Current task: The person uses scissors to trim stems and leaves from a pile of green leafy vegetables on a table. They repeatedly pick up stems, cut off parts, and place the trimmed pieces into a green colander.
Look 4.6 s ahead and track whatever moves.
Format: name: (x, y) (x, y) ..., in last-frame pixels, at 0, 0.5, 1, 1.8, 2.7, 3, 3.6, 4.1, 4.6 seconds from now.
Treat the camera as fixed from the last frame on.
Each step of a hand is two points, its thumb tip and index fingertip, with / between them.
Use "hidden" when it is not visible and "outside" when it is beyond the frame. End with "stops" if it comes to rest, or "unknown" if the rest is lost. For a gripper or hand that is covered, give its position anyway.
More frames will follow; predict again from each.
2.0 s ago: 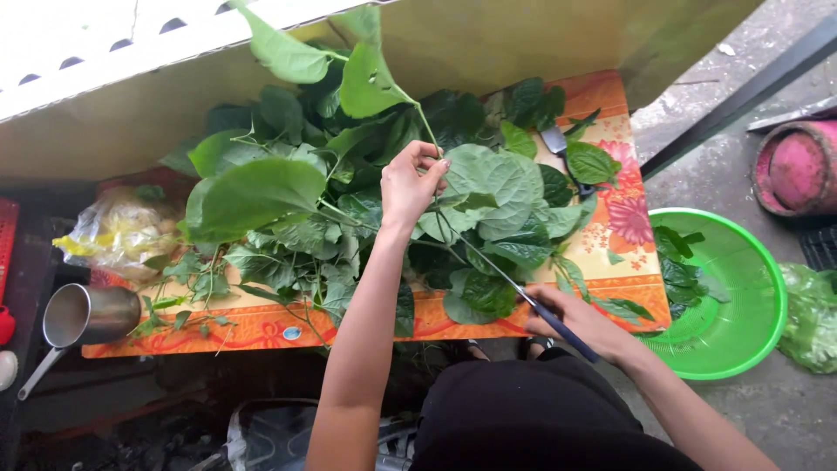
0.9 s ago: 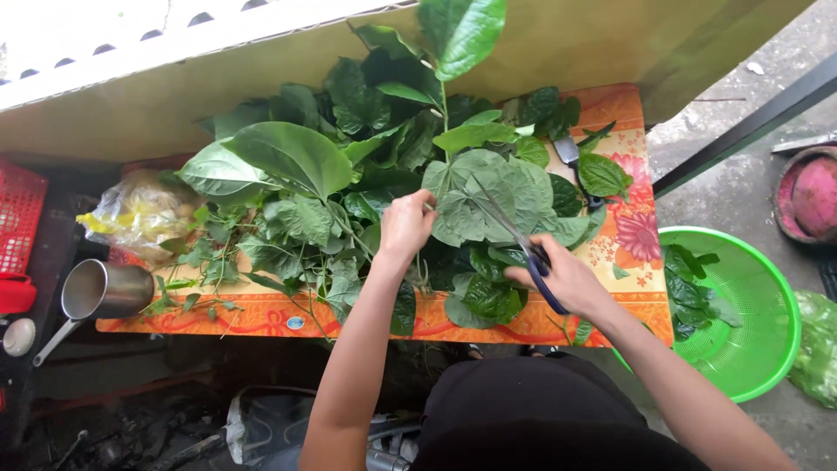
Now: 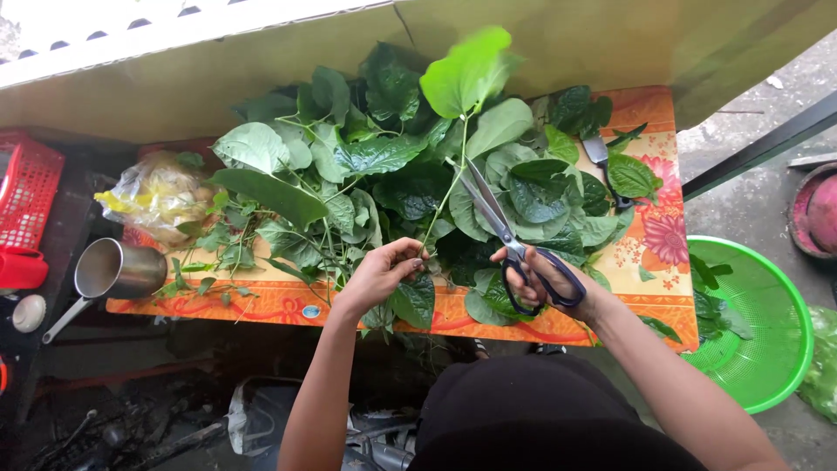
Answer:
dark blue-handled scissors: (510, 242) (517, 220) (555, 231) (514, 240) (526, 255) (497, 239) (503, 222) (530, 240) (502, 268)
leafy green stem: (452, 186) (453, 196) (456, 182) (437, 155) hidden hidden hidden hidden hidden
long branching leafy stem: (327, 235) (327, 235) (327, 235) (357, 234) (404, 133) (411, 152) (418, 153) (315, 148) (311, 139)
left hand: (419, 262)/(430, 255) (411, 274)/(417, 267) (432, 231)/(437, 223) (356, 238)/(361, 234) (445, 205)/(437, 197) (452, 238)/(448, 230) (439, 271)/(435, 262) (341, 239)/(348, 224) (362, 218)/(370, 213)
right hand: (529, 246)/(498, 255) (513, 236)/(509, 235) (557, 240)/(544, 247) (521, 255)/(507, 255) (527, 286)/(524, 275) (502, 244)/(484, 253) (497, 238)/(494, 235) (545, 265)/(513, 250) (530, 302)/(494, 291)

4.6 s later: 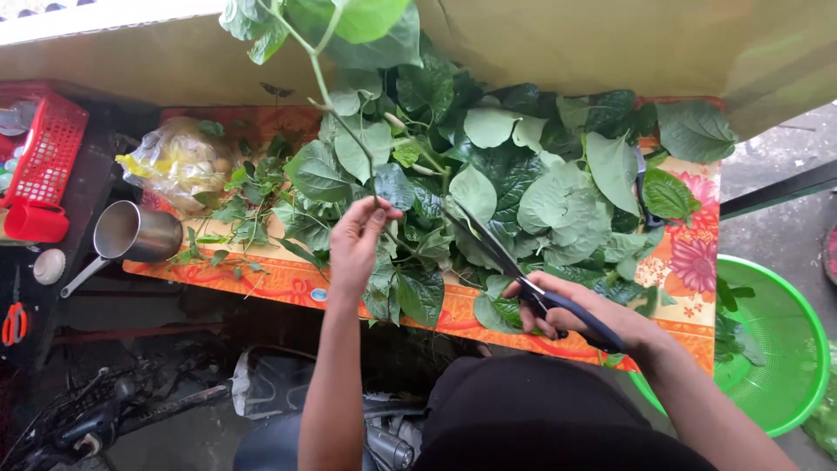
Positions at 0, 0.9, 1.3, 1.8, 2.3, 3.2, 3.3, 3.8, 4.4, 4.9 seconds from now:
dark blue-handled scissors: (521, 279) (552, 243) (565, 239) (584, 265) (543, 238) (585, 200) (586, 203) (495, 263) (436, 288) (428, 284)
long branching leafy stem: (347, 131) (474, 190) (496, 190) (508, 170) (488, 177) (457, 216) (435, 218) (245, 399) hidden hidden
left hand: (383, 211)/(392, 206) (429, 298)/(434, 292) (429, 301)/(433, 296) (509, 212)/(500, 190) (476, 211)/(481, 203) (429, 229)/(439, 221) (413, 237)/(418, 224) (208, 377)/(203, 361) (364, 274)/(341, 263) (302, 256)/(299, 256)
right hand: (547, 318)/(509, 300) (552, 257)/(536, 258) (558, 264)/(556, 257) (593, 279)/(563, 272) (553, 238)/(524, 246) (598, 230)/(596, 224) (601, 226)/(583, 220) (508, 268)/(486, 287) (447, 310)/(431, 301) (435, 309)/(423, 292)

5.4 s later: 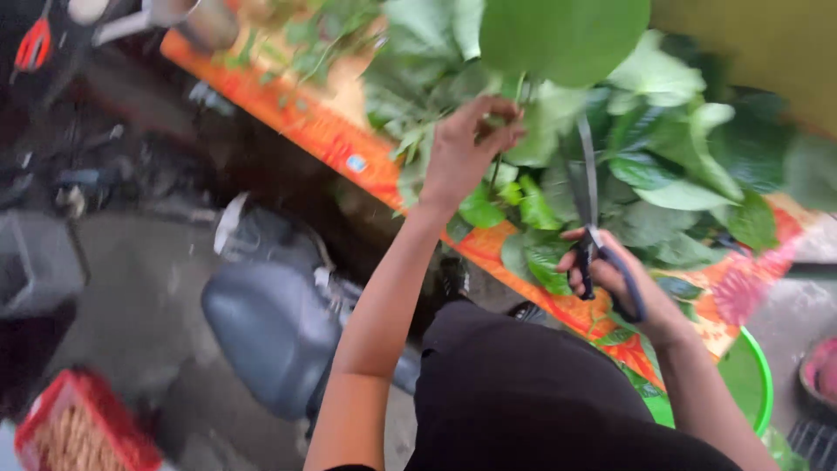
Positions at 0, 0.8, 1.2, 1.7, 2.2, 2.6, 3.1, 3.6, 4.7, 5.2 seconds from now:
dark blue-handled scissors: (591, 234) (653, 277) (632, 242) (623, 214) (646, 208) (622, 217) (572, 202) (561, 201) (547, 211) (556, 222)
leafy green stem: (519, 98) (602, 107) (578, 108) (569, 120) (602, 152) (560, 158) hidden hidden hidden hidden
forked stem with large leaves: hidden hidden hidden hidden hidden hidden hidden (454, 90) (476, 44) (556, 5)
left hand: (517, 133)/(515, 113) (593, 160)/(581, 155) (559, 165)/(547, 163) (532, 175)/(526, 167) (578, 196)/(566, 184) (545, 187)/(538, 175) (432, 180)/(406, 156) (454, 116)/(441, 95) (451, 67)/(445, 63) (525, 33)/(515, 31)
right hand: (591, 263)/(568, 239) (672, 305)/(616, 287) (636, 255)/(606, 249) (615, 230)/(603, 219) (607, 230)/(658, 206) (593, 242)/(623, 219) (556, 216)/(554, 206) (541, 216)/(543, 206) (535, 227)/(533, 222) (543, 247)/(541, 228)

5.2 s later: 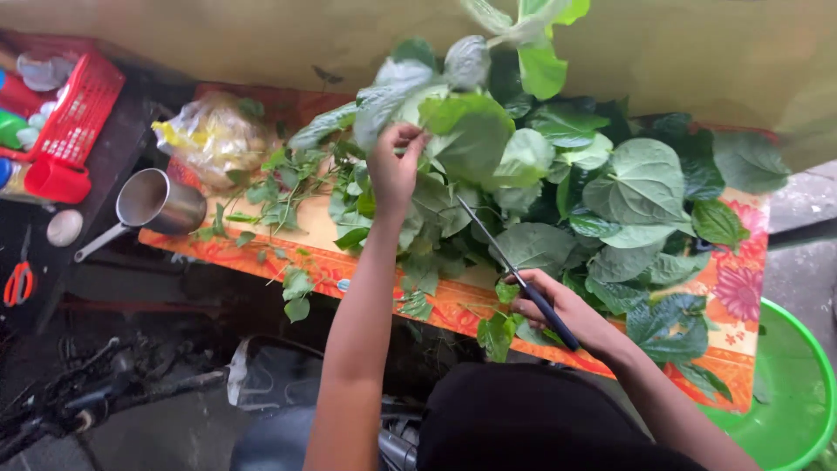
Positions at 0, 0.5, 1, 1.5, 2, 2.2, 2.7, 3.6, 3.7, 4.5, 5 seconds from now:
dark blue-handled scissors: (517, 276) (551, 280) (571, 280) (572, 300) (625, 259) (664, 285) (583, 266) (552, 219) (561, 230) (527, 218) (535, 261)
forked stem with large leaves: (445, 105) (508, 51) (528, 103) (429, 93) (432, 109) (459, 157) (471, 170) (483, 193) (479, 192) (483, 204) (494, 179)
left hand: (429, 132)/(421, 133) (504, 64)/(495, 61) (532, 136)/(519, 135) (453, 117)/(445, 116) (459, 142)/(456, 144) (482, 177)/(477, 182) (490, 189)/(485, 193) (489, 236)/(487, 236) (485, 236)/(482, 235) (495, 240)/(491, 238) (487, 214)/(488, 208)
right hand: (513, 304)/(507, 284) (551, 308)/(533, 287) (576, 299)/(553, 288) (579, 316)/(551, 309) (650, 272)/(599, 263) (689, 308)/(632, 291) (574, 283)/(570, 280) (547, 228)/(540, 232) (560, 234)/(546, 241) (541, 201)/(508, 234) (571, 249)/(521, 287)

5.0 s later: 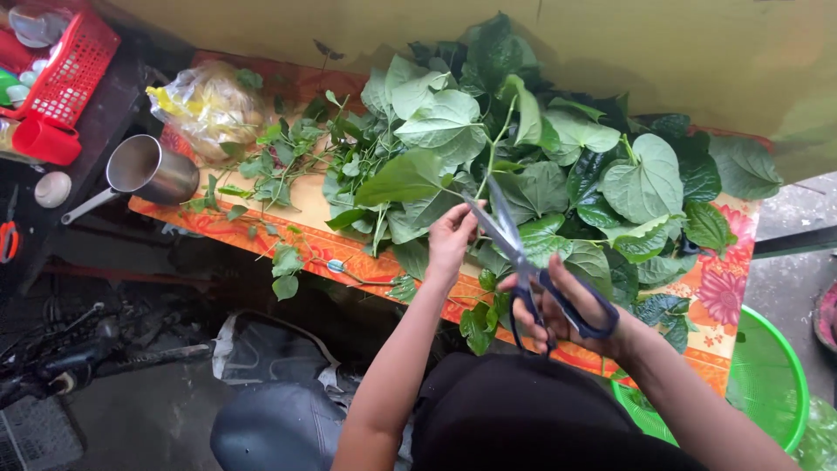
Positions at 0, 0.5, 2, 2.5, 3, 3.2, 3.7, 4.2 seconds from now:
dark blue-handled scissors: (521, 260) (522, 244) (506, 266) (538, 283) (538, 240) (534, 252) (479, 235) (462, 249)
forked stem with large leaves: (487, 177) (489, 199) hidden hidden hidden hidden hidden hidden
slender leafy green stem: hidden hidden (434, 156) (420, 157) (463, 194) (445, 201) (426, 251) (417, 262)
left hand: (477, 211)/(478, 205) (483, 236)/(481, 228) (434, 213)/(428, 209) (436, 170)/(427, 160) (448, 237)/(453, 225) (437, 236)/(444, 228) (420, 247)/(428, 241) (410, 254)/(417, 247)
right hand: (556, 250)/(505, 285) (554, 229)/(496, 259) (505, 288)/(497, 281) (541, 310)/(523, 292) (535, 255)/(525, 247) (532, 268)/(524, 262) (489, 231)/(469, 246) (464, 252)/(452, 257)

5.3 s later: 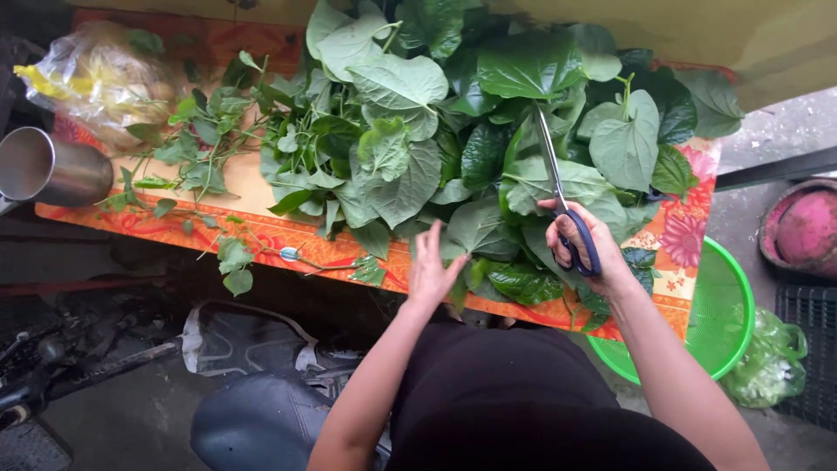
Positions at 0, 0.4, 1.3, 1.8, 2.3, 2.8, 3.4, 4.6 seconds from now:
dark blue-handled scissors: (561, 204) (557, 208) (613, 215) (570, 266) (567, 257) (557, 226) (552, 235) (424, 239)
short leafy green sprig: hidden hidden (496, 155) (493, 137) (477, 140) (470, 171) (458, 175) hidden
left hand: (469, 259)/(440, 217) (490, 226)/(484, 211) (491, 203)/(487, 187) (511, 190)/(489, 177) (482, 193)/(457, 180) (459, 212)/(445, 202) (451, 208)/(443, 199) (336, 235)/(326, 224)
right hand: (557, 213)/(544, 202) (556, 216)/(539, 203) (624, 237)/(585, 206) (572, 296)/(558, 279) (609, 291)/(546, 273) (553, 257)/(550, 221) (540, 279)/(547, 244) (426, 262)/(414, 247)

